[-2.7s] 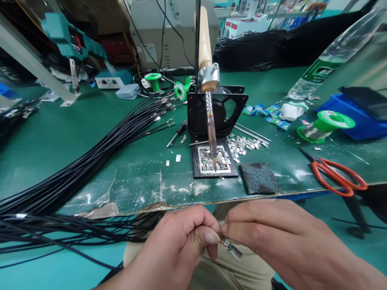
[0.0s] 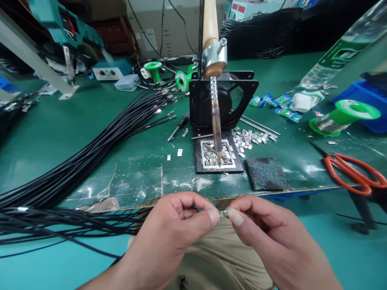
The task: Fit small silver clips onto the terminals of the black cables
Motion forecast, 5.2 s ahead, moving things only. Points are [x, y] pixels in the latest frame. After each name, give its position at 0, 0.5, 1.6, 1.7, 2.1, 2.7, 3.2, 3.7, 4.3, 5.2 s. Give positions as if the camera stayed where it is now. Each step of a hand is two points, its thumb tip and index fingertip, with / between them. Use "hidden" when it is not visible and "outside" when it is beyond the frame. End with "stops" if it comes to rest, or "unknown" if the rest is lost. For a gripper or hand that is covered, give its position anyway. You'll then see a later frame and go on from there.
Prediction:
black cable with silver connector: [223, 214] [224, 214] [226, 211] [227, 214] [226, 214] [227, 208] [225, 194] [223, 187] [223, 175] [222, 167]
left hand: [231, 215]/[219, 221] [234, 211]/[216, 221] [232, 209]/[217, 218] [233, 210]/[218, 219] [229, 213]/[216, 219] [231, 207]/[215, 213] [229, 194]/[216, 200] [230, 183]/[216, 191] [232, 174]/[215, 181] [224, 172]/[213, 173]
right hand: [223, 209]/[226, 229] [225, 210]/[228, 230] [229, 207]/[230, 227] [228, 206]/[230, 228] [231, 207]/[232, 229] [229, 199]/[228, 220] [228, 188]/[226, 206] [225, 182]/[223, 199] [225, 170]/[223, 185] [226, 160]/[222, 177]

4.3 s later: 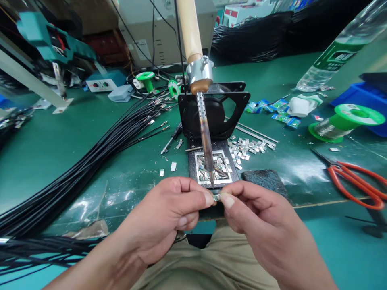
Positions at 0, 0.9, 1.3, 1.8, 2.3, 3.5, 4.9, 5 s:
black cable with silver connector: [216, 197] [216, 189] [216, 189] [214, 190] [217, 197] [225, 272] [220, 278] [221, 279]
left hand: [225, 199]/[208, 205] [217, 196]/[206, 197] [219, 192]/[207, 196] [216, 192]/[204, 199] [224, 198]/[208, 205] [228, 270]/[215, 287] [226, 285]/outside [227, 284]/outside
right hand: [219, 191]/[218, 207] [219, 180]/[217, 198] [219, 181]/[217, 197] [218, 184]/[216, 200] [219, 192]/[218, 209] [224, 264]/[230, 284] [220, 262]/[226, 283] [221, 265]/[227, 288]

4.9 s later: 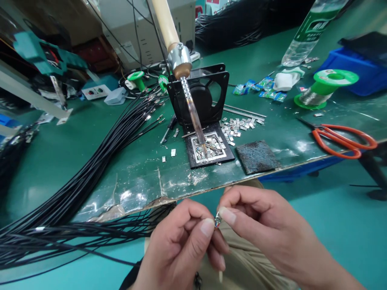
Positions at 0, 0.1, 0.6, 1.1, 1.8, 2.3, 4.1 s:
black cable with silver connector: [217, 220] [218, 221] [220, 222] [220, 222] [221, 223] [225, 215] [218, 214]
left hand: [219, 217]/[216, 234] [219, 217]/[216, 234] [215, 214]/[217, 231] [221, 213]/[216, 231] [224, 213]/[218, 231] [222, 219]/[218, 228] [207, 218]/[212, 225]
right hand: [216, 209]/[223, 225] [217, 211]/[224, 228] [213, 221]/[231, 229] [213, 220]/[230, 227] [213, 220]/[229, 226] [231, 205]/[238, 220] unknown

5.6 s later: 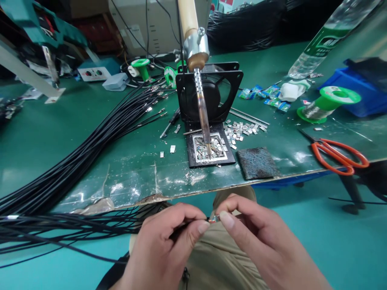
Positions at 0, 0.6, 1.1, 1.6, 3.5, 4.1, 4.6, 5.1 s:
black cable with silver connector: [214, 219] [215, 216] [216, 216] [216, 217] [214, 179] [214, 175] stops
left hand: [204, 219]/[206, 230] [212, 209]/[209, 225] [222, 214]/[211, 223] [220, 214]/[207, 225] [214, 173]/[202, 191] [218, 169]/[204, 186] [216, 170]/[203, 187] [220, 169]/[205, 185]

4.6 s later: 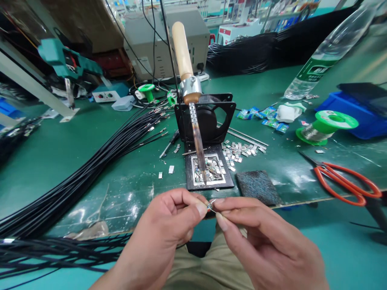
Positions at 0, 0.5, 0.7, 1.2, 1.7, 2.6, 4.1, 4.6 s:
black cable with silver connector: [210, 206] [210, 204] [210, 201] [208, 194] [208, 190] stops
left hand: [211, 201]/[198, 218] [215, 200]/[201, 215] [213, 197]/[199, 211] [211, 189]/[196, 202] [210, 188]/[196, 198] [211, 184]/[197, 196] stops
right hand: [221, 216]/[221, 222] [221, 212]/[220, 219] [221, 209]/[220, 217] [220, 202]/[218, 208] [219, 197]/[215, 202] stops

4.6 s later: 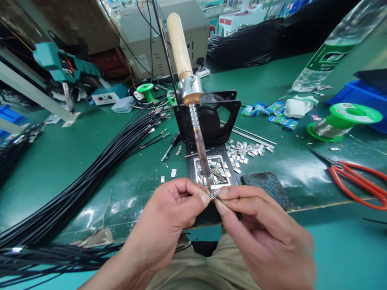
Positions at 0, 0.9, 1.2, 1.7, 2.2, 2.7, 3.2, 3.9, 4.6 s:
left hand: [217, 193]/[201, 205] [218, 193]/[204, 205] [216, 193]/[203, 206] [215, 193]/[203, 207] [222, 195]/[202, 207] [216, 194]/[203, 206] [227, 199]/[207, 209] [216, 191]/[204, 202] [218, 193]/[203, 203]
right hand: [223, 204]/[221, 211] [224, 203]/[221, 210] [223, 201]/[221, 208] [225, 201]/[221, 209] [224, 200]/[220, 208] [223, 201]/[219, 207] [220, 191]/[222, 204] [220, 188]/[222, 200] [219, 189]/[221, 201]

